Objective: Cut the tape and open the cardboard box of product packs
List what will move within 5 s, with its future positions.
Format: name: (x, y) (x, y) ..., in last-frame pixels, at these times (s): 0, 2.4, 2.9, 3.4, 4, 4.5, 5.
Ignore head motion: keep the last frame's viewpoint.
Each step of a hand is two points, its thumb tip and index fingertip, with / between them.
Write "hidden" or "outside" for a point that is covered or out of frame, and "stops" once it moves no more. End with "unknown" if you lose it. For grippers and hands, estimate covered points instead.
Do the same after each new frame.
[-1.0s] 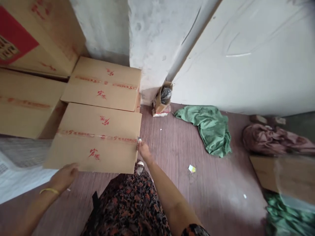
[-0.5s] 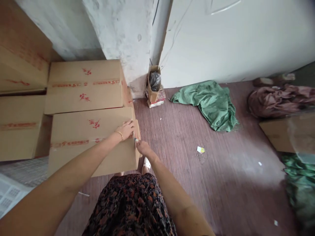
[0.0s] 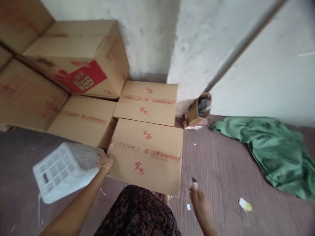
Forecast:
small utility knife: (194, 184) hidden hidden hidden (152, 147) (152, 144) (152, 143)

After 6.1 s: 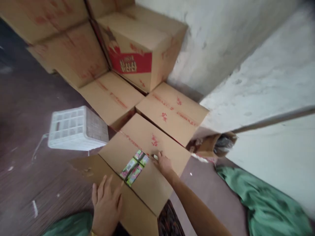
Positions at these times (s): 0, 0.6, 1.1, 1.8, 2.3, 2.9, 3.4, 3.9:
taped cardboard box of product packs: (140, 167) (135, 170) (130, 172) (132, 168) (134, 169) (131, 170) (135, 169) (135, 163)
small utility knife: (155, 157) (147, 171) (139, 185) (150, 196) (157, 204) (166, 207) (147, 194) (158, 184)

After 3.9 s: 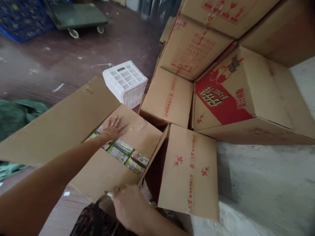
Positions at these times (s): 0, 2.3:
taped cardboard box of product packs: (121, 152) (105, 178)
small utility knife: (109, 194) outside
left hand: (124, 131)/(127, 123) (62, 222)/(49, 222)
right hand: (117, 202)/(117, 200) outside

